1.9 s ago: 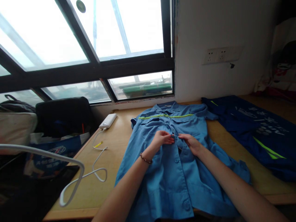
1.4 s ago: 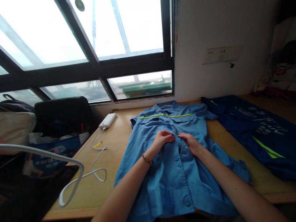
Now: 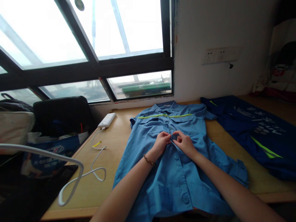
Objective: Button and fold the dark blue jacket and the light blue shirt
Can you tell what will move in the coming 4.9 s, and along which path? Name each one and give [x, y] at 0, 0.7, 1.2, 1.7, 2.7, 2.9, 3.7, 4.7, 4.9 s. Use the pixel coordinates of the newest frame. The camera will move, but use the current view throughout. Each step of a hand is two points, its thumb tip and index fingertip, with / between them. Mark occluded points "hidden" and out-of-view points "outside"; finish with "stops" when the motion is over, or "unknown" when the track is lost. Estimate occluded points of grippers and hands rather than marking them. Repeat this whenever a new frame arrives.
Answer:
light blue shirt with neon stripe: [173, 146] [172, 146] [172, 146] [171, 145] [172, 137] [171, 132] [171, 134] stops
left hand: [173, 135]/[169, 136] [172, 134]/[167, 134] [171, 134]/[167, 134] [172, 136]/[169, 130] [169, 128]/[170, 126] [168, 125]/[169, 122] [173, 145]/[172, 143] [174, 142]/[171, 143] [173, 141]/[171, 142]
right hand: [175, 140]/[173, 135] [174, 139]/[172, 133] [174, 140]/[171, 133] [175, 138]/[171, 133] [181, 149]/[179, 147] [181, 140]/[178, 138] [176, 141]/[178, 140] unknown

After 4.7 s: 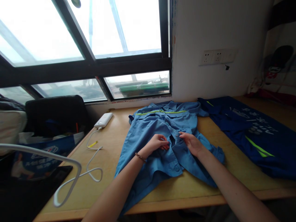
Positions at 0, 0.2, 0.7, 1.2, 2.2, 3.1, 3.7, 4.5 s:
left hand: [171, 142]/[168, 143] [170, 141]/[168, 142] [169, 139]/[168, 139] [169, 139]/[168, 140] [172, 139]/[169, 139] [169, 140]/[165, 136] [168, 138]/[164, 135] [172, 144]/[169, 136]

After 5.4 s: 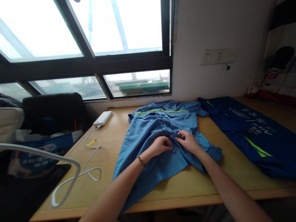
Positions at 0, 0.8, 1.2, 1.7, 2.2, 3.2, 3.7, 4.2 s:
left hand: [173, 149]/[171, 147] [177, 142]/[173, 143] [173, 140]/[172, 142] [171, 138]/[169, 139] [172, 138]/[172, 141] [169, 140]/[164, 135] [170, 138]/[165, 133] [169, 142]/[169, 139]
right hand: [177, 138]/[179, 139] [179, 133]/[175, 136] [177, 136]/[174, 140] [178, 134]/[174, 140] [172, 141]/[174, 142] [169, 144]/[168, 136] [171, 141]/[168, 135] [169, 143]/[167, 139]

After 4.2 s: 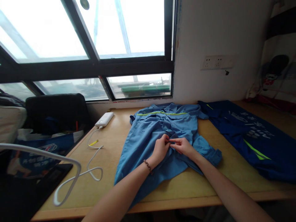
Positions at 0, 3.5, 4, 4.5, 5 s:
light blue shirt with neon stripe: [170, 133] [172, 151] stops
left hand: [170, 143]/[170, 140] [162, 125]/[156, 120] stops
right hand: [171, 144]/[168, 141] [217, 111]/[220, 111] [201, 114]/[196, 109] [183, 121]/[185, 118] [182, 120]/[182, 117]

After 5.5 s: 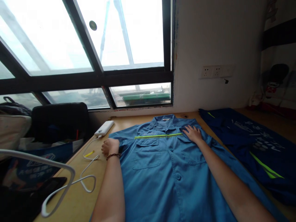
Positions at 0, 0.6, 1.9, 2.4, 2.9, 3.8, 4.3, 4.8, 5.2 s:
light blue shirt with neon stripe: [175, 164] [175, 164] [174, 164] [173, 162] [172, 155] [172, 157] [172, 161] [169, 166] [169, 167]
left hand: [117, 139]/[113, 137] [144, 121]/[144, 119] [155, 133]/[150, 129] [138, 122]/[139, 123] [143, 111]/[141, 109] [127, 161]/[134, 147] [122, 156]/[126, 153] [110, 189]/[118, 181] [112, 194]/[113, 183]
right hand: [183, 131]/[185, 127] [184, 131]/[185, 127] [180, 127]/[181, 126] [193, 123]/[196, 121] [191, 107]/[192, 106] [218, 159]/[204, 148] [230, 158]/[219, 156] [239, 189]/[229, 188] [238, 191]/[242, 193]

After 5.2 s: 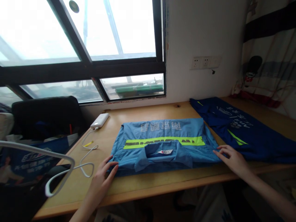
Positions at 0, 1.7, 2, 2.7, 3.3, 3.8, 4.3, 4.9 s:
light blue shirt with neon stripe: [164, 146] [290, 87] [264, 101] [226, 121] stops
left hand: [117, 168]/[117, 161] [204, 50]/[206, 52] unknown

